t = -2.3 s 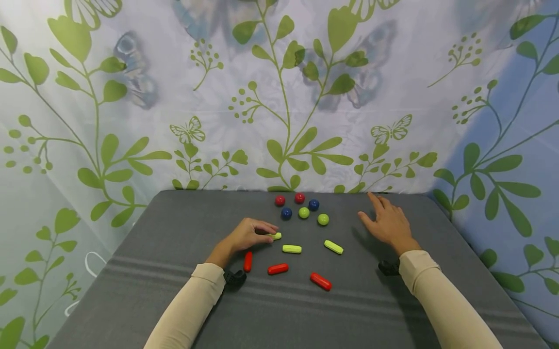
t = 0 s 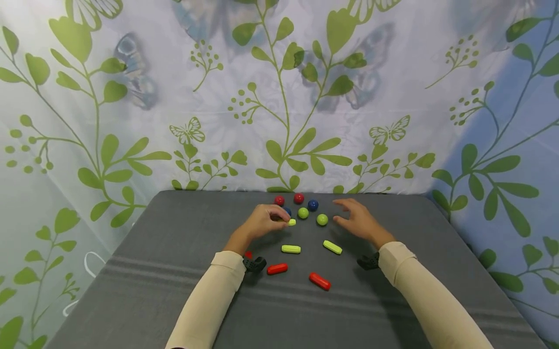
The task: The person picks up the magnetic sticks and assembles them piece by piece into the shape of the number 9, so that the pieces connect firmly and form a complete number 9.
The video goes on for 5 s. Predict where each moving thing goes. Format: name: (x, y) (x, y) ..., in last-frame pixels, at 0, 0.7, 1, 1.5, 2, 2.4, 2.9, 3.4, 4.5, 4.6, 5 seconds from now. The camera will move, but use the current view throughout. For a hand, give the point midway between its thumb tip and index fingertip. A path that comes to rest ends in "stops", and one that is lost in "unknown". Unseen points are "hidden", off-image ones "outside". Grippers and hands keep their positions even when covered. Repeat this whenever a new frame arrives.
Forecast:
lime green magnetic stick: (290, 223) (302, 222) stops
left hand: (292, 224) (303, 223) stops
right hand: (337, 211) (331, 217) (329, 220) (325, 222) (325, 223) (325, 224) (324, 220) (320, 224) (313, 223) (311, 223) (308, 225)

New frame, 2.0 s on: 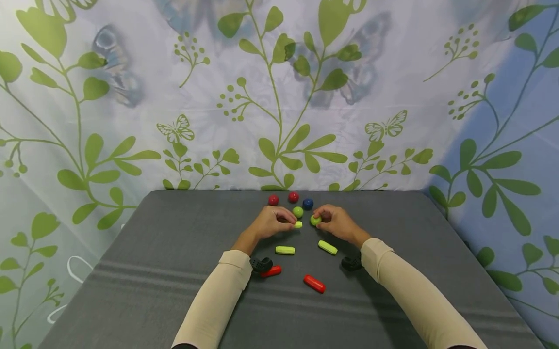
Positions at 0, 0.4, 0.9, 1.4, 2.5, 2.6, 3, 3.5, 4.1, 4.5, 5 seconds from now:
green magnetic ball: (314, 220) (316, 222) (314, 217) (309, 223) (308, 224) (307, 223) (308, 222) (308, 224) (307, 225) (306, 227) (304, 229)
right hand: (320, 223) (320, 223) (318, 220) (314, 225) (307, 224) stops

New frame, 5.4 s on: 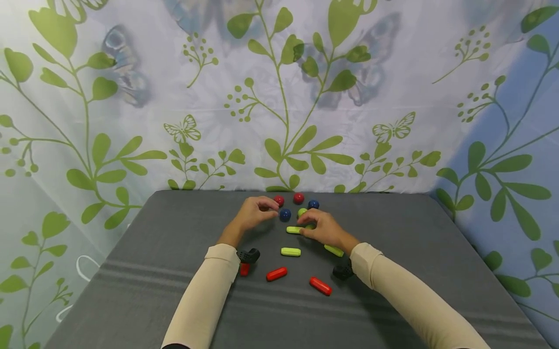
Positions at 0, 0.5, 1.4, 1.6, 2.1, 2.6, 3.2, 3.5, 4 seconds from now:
blue magnetic ball: (285, 214) (285, 214) (281, 213) (280, 214) (279, 219) (285, 224) stops
left hand: (281, 213) (290, 215) (284, 218) (283, 219) (282, 223) (287, 228) stops

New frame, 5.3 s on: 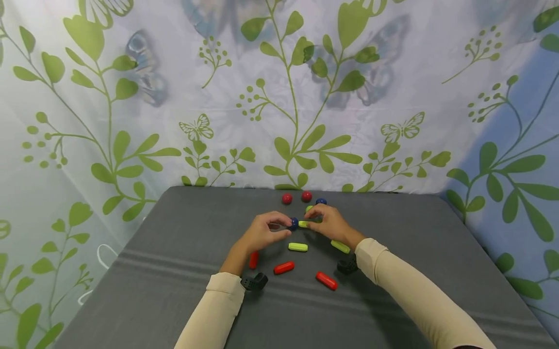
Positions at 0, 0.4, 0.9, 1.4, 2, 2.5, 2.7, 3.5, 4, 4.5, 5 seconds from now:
lime green magnetic stick: (298, 246) (298, 246) (298, 246) (298, 246) (298, 245) (299, 245) (298, 244) (291, 230) (289, 227) stops
left hand: (294, 231) (296, 243) (300, 244) (298, 234) (298, 243) (299, 245) (298, 245) (292, 232) (290, 230) stops
right hand: (310, 222) (308, 223) (309, 223) (312, 223) (310, 220) (310, 220) (308, 221) (307, 217) (303, 217) (301, 216) (297, 219)

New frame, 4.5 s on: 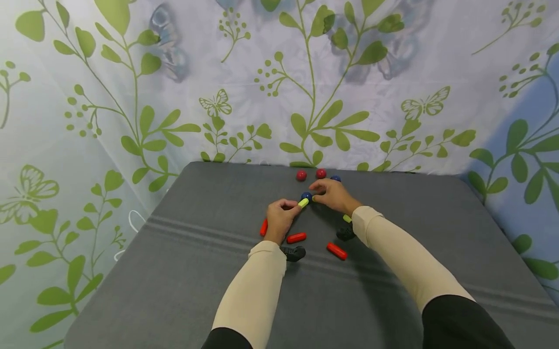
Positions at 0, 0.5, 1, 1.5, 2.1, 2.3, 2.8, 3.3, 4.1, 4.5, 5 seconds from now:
left hand: (303, 206) (303, 205) (303, 205) (303, 206) (305, 207) (306, 208) (307, 209) (299, 206) (306, 196) (304, 199) (300, 180)
right hand: (315, 194) (311, 197) (312, 197) (312, 196) (311, 196) (311, 196) (311, 196) (311, 196) (307, 220) (305, 231) (319, 220)

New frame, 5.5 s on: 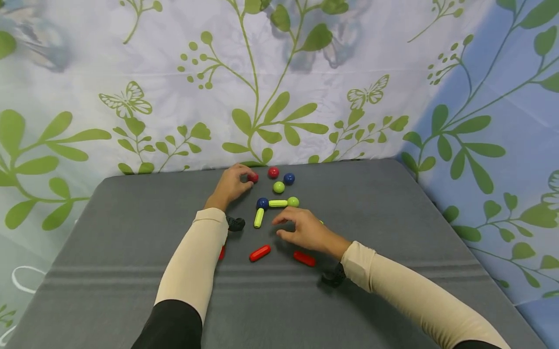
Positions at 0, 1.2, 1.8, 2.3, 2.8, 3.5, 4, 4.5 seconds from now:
red magnetic ball: (253, 178) (245, 180) (245, 211) (254, 225) (254, 227) (259, 230) stops
left hand: (257, 180) (247, 184) (247, 217) (256, 230) (257, 232) (263, 233) stops
right hand: (278, 231) (267, 218) (261, 214) (261, 217) (261, 218) (264, 217) stops

